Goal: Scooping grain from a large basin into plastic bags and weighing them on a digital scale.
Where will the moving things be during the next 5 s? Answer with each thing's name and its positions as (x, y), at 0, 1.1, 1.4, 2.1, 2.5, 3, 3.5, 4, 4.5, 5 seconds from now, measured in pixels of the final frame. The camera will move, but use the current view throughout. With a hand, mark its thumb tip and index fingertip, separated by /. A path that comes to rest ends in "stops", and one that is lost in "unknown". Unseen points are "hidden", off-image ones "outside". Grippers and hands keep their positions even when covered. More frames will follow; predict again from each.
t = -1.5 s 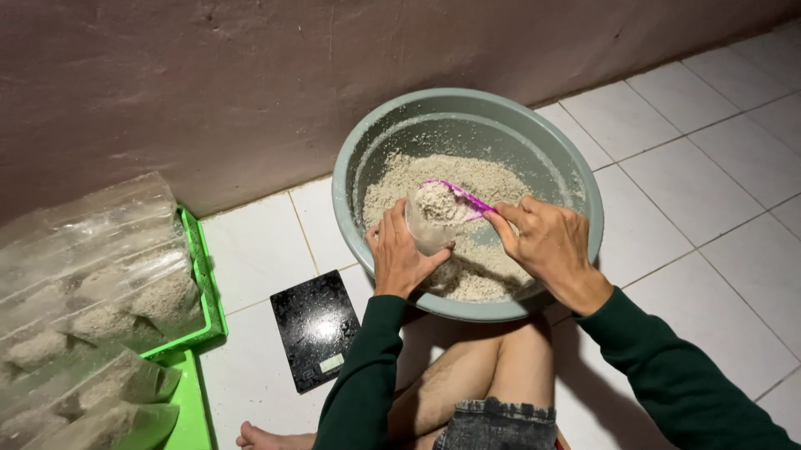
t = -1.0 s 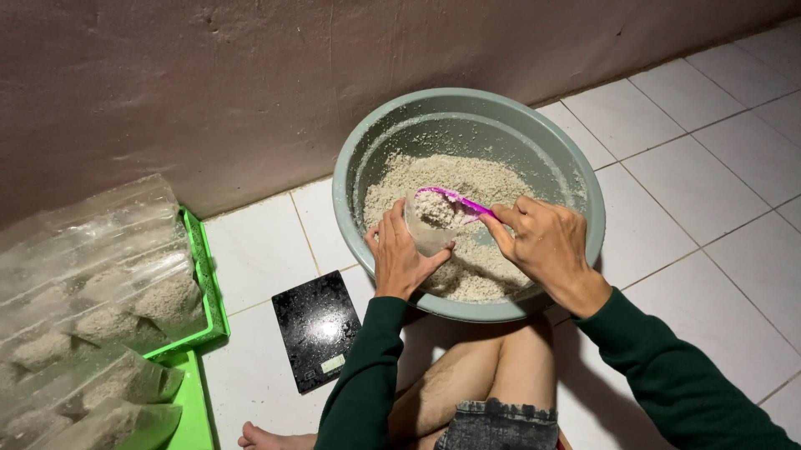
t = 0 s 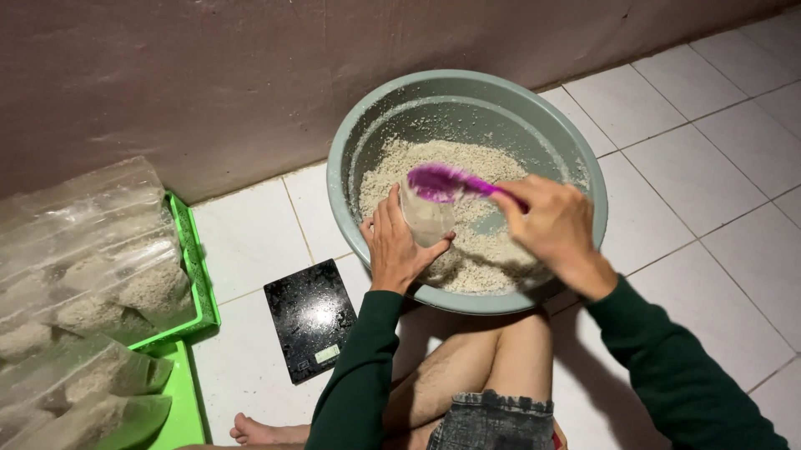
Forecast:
purple plastic scoop: (466, 184) (481, 216) (492, 230) (489, 185) (478, 188) (470, 189) (468, 190) (469, 188) (523, 193) (471, 189)
right hand: (498, 197)/(500, 192) (501, 218)/(513, 225) (513, 229)/(523, 239) (522, 191)/(516, 201) (500, 197)/(506, 198) (495, 201)/(505, 203) (493, 201)/(501, 200) (505, 196)/(509, 199) (545, 188)/(548, 199) (492, 190)/(495, 195)

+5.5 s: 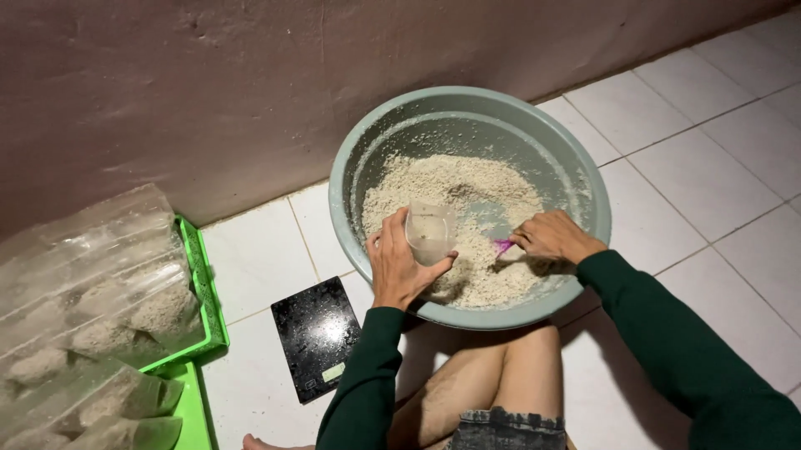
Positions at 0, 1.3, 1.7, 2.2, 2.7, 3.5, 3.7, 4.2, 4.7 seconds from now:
purple plastic scoop: (503, 245) (477, 209) (474, 209) (468, 211) (469, 206) (514, 192) (475, 199) (500, 234) (500, 233)
right hand: (516, 238)/(533, 244) (501, 212)/(512, 223) (498, 214)/(508, 219) (493, 218)/(500, 218) (500, 214)/(506, 211) (529, 196)/(533, 204) (489, 203)/(499, 206) (514, 233)/(521, 231) (523, 235)/(528, 250)

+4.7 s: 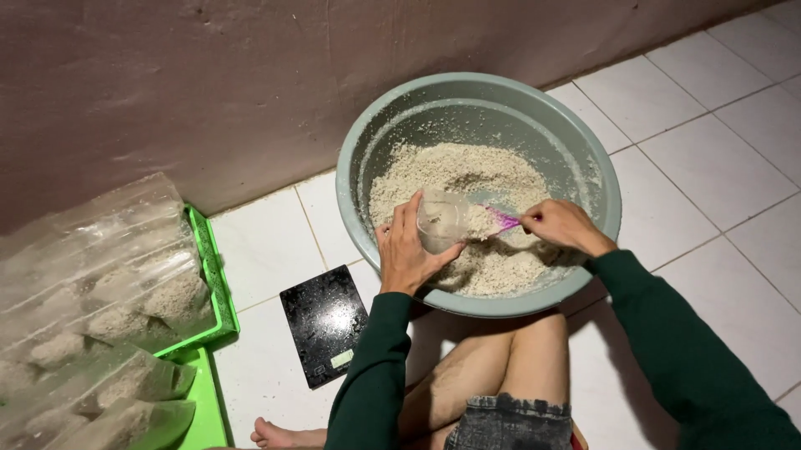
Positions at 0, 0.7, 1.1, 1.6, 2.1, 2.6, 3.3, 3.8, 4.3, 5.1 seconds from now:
purple plastic scoop: (504, 221) (498, 186) (489, 194) (481, 198) (474, 198) (477, 192) (500, 226) (496, 226) (512, 182) (480, 201)
right hand: (529, 224)/(533, 238) (528, 194)/(531, 215) (514, 208)/(526, 212) (506, 212)/(522, 212) (504, 211)/(517, 206) (513, 204)/(523, 200) (520, 216)/(530, 220) (519, 225)/(529, 240) (540, 192)/(538, 212) (503, 215)/(515, 218)

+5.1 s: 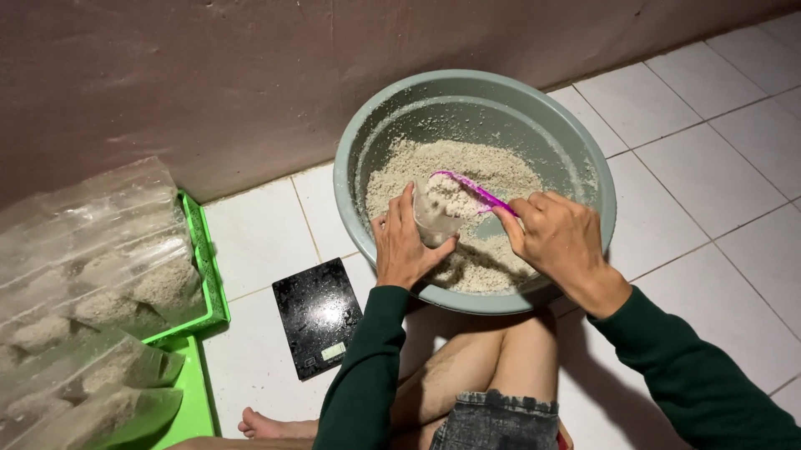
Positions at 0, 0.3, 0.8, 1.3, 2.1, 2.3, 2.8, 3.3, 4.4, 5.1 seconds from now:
purple plastic scoop: (481, 195) (479, 195) (477, 195) (522, 190) (494, 227) (507, 212) (503, 184) (479, 192) (517, 231) (518, 228)
left hand: (451, 240)/(412, 184) (454, 240)/(414, 184) (453, 240)/(416, 185) (454, 239)/(415, 184) (454, 238)/(416, 184) (454, 240)/(416, 186) (454, 241)/(415, 187) (454, 239)/(415, 187) (456, 240)/(416, 186) (416, 213)/(422, 187)
right hand: (503, 209)/(515, 213) (502, 210)/(515, 211) (505, 208)/(515, 203) (541, 201)/(551, 209) (516, 226)/(515, 237) (531, 216)/(533, 231) (536, 195)/(529, 206) (508, 207)/(516, 208) (539, 228)/(545, 235) (461, 249)/(465, 226)

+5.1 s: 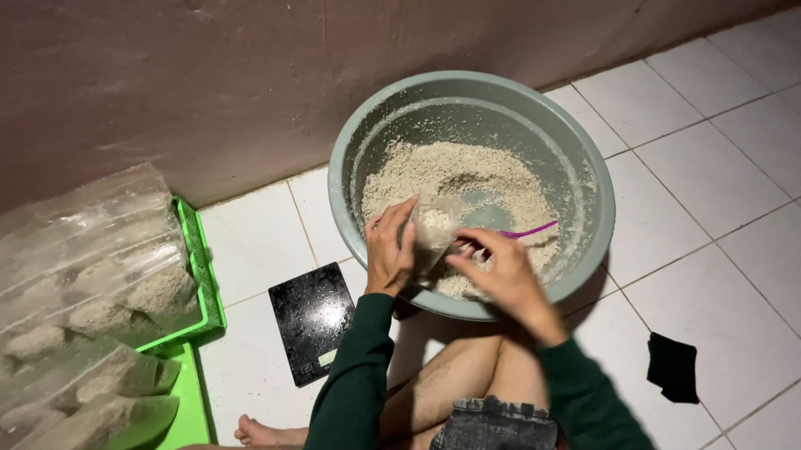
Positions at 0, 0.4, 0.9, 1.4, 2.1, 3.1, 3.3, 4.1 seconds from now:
clear plastic bag of grain: (433, 229) (429, 233) (421, 228) (352, 221) (299, 300) (333, 305) stops
left hand: (409, 221)/(415, 195) (407, 213)/(406, 207) (392, 214)/(387, 214) (305, 200)/(300, 209) (265, 301)/(262, 305) (303, 341)/(300, 302) (298, 331)/(304, 302) (266, 336)/(273, 310)
right hand: (454, 257)/(458, 234) (452, 235)/(454, 234) (453, 226)/(453, 231) (393, 196)/(397, 203) (320, 276)/(321, 275) (352, 321)/(342, 296) (359, 317)/(346, 294) (362, 301)/(354, 285)

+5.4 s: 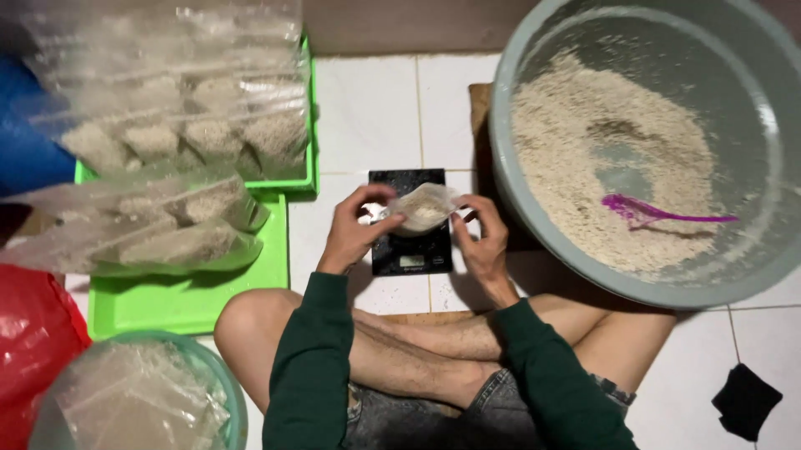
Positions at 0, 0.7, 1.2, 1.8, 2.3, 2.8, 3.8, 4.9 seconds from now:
purple plastic scoop: (653, 214) (653, 214) (653, 214) (640, 201) (612, 183) (697, 175) (682, 170) (640, 193)
clear plastic bag of grain: (423, 209) (585, 195) (594, 189) (591, 169) stops
left hand: (407, 222)/(393, 191) (551, 155)/(551, 144) (587, 157)/(587, 143) (612, 208)/(579, 130) (615, 207)/(585, 128) (606, 209)/(583, 131) stops
right hand: (455, 215)/(458, 200) (672, 229)/(684, 236) (646, 223)/(647, 220) (687, 189)/(674, 200) (638, 196)/(637, 197) (743, 209)/(725, 205) (733, 208)/(726, 188) (680, 212)/(666, 216)

